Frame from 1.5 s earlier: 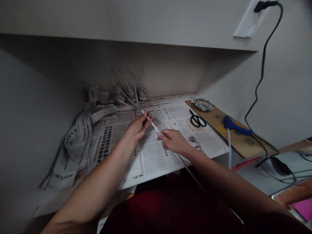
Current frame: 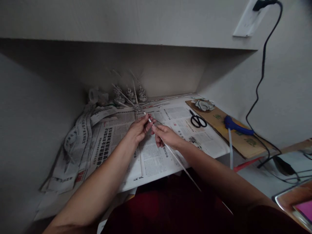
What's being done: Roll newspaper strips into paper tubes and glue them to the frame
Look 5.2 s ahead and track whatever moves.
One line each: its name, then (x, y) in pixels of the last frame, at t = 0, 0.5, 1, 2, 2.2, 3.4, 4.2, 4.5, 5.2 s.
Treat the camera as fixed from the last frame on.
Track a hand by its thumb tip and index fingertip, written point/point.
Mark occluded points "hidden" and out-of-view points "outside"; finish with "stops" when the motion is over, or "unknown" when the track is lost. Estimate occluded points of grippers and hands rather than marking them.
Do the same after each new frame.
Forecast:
right hand: (153, 126)/(155, 133) (152, 128)/(154, 134) (153, 124)/(155, 132) (153, 126)/(155, 135) (155, 126)/(153, 135) (158, 136)/(161, 141) (154, 135)/(156, 140) (156, 135)/(156, 142) (151, 126)/(151, 134)

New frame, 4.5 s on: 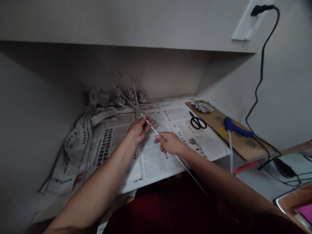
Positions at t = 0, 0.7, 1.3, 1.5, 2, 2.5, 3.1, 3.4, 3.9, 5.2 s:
left hand: (145, 116)/(148, 117) (148, 117)/(150, 118) (142, 114)/(145, 115) (139, 113)/(141, 114) (142, 114)/(145, 115) (144, 114)/(147, 114) (144, 114)/(148, 115) (147, 114)/(150, 116) (150, 117)/(151, 117) (155, 122)/(154, 118)
right hand: (156, 136)/(156, 143) (151, 127)/(151, 135) (168, 142)/(168, 154) (172, 152)/(170, 161) (166, 139)/(162, 149) (161, 137)/(159, 144) (159, 133)/(158, 140) (155, 130)/(154, 136) (151, 127)/(154, 132) (155, 123)/(156, 131)

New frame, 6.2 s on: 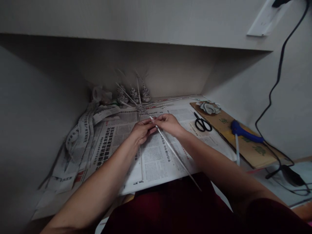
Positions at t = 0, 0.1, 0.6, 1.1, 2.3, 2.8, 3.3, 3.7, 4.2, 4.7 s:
rolled newspaper tube: (173, 150) (172, 149) (173, 149) (173, 150) (178, 156) stops
blue hot glue gun: (239, 130) (239, 130) (239, 130) (239, 130) (244, 126) (223, 118) (184, 130) (181, 131) (181, 133) (183, 133)
left hand: (156, 123)/(156, 119) (157, 124)/(157, 119) (157, 124)/(159, 122) (157, 124)/(159, 122) (159, 124)/(158, 122) (163, 126)/(162, 123) (165, 127)/(163, 124) stops
right hand: (152, 120)/(155, 123) (153, 120)/(155, 122) (156, 118)/(159, 120) (156, 118)/(160, 121) (249, 132)/(245, 127) (218, 129)/(216, 133) (186, 139)/(186, 141) (185, 139)/(185, 139) (186, 140)/(184, 137) (188, 140)/(186, 137)

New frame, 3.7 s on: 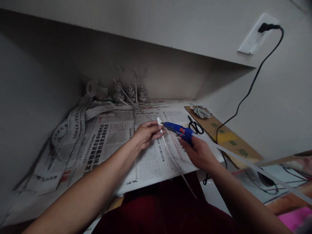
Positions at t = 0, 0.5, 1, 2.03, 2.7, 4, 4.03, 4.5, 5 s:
rolled newspaper tube: (172, 157) (172, 158) (172, 157) (173, 157) (174, 158) (177, 162) (177, 162) (175, 159) (176, 159)
blue hot glue gun: (180, 131) (180, 132) (182, 133) (182, 134) (203, 131) (257, 141) (256, 141) (225, 129) (228, 132)
right hand: (181, 140)/(181, 140) (181, 141)/(180, 137) (183, 141)/(181, 137) (182, 141)/(183, 141) (200, 138)/(203, 144) (250, 146)/(252, 145) (249, 146)/(251, 144) (231, 138)/(226, 129) (201, 133)/(198, 133)

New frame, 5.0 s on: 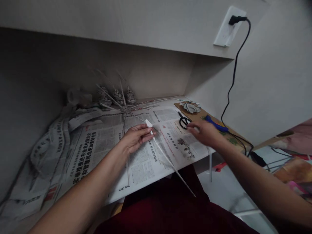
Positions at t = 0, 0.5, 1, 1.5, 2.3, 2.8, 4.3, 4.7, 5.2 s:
rolled newspaper tube: (167, 157) (169, 154) (169, 153) (169, 151) (163, 152) (161, 147) (156, 138) stops
left hand: (151, 130)/(150, 127) (149, 128)/(148, 126) (149, 127)/(146, 125) (148, 127)/(147, 124) (145, 123)/(148, 123) (149, 123)/(152, 125) (149, 126)/(149, 127) (146, 123)/(147, 124) (151, 128)/(152, 128)
right hand: (189, 128)/(187, 128) (156, 137)/(156, 143) (154, 138)/(154, 144) (154, 138)/(155, 142) (152, 137)/(151, 143) (154, 134)/(154, 144) (156, 141)/(157, 148) (158, 141)/(158, 150) (160, 139)/(159, 150)

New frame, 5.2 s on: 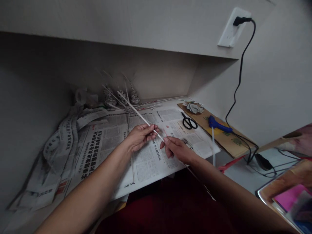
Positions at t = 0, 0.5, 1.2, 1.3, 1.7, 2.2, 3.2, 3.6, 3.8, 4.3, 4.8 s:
right hand: (165, 138)/(163, 148) (165, 143)/(164, 150) (166, 140)/(165, 150) (166, 139)/(164, 150) (165, 140)/(166, 150) (165, 139)/(165, 149) (164, 139)/(164, 149) (163, 137)/(163, 146) (160, 136)/(160, 144) (162, 134)/(160, 144) (160, 133)/(159, 142)

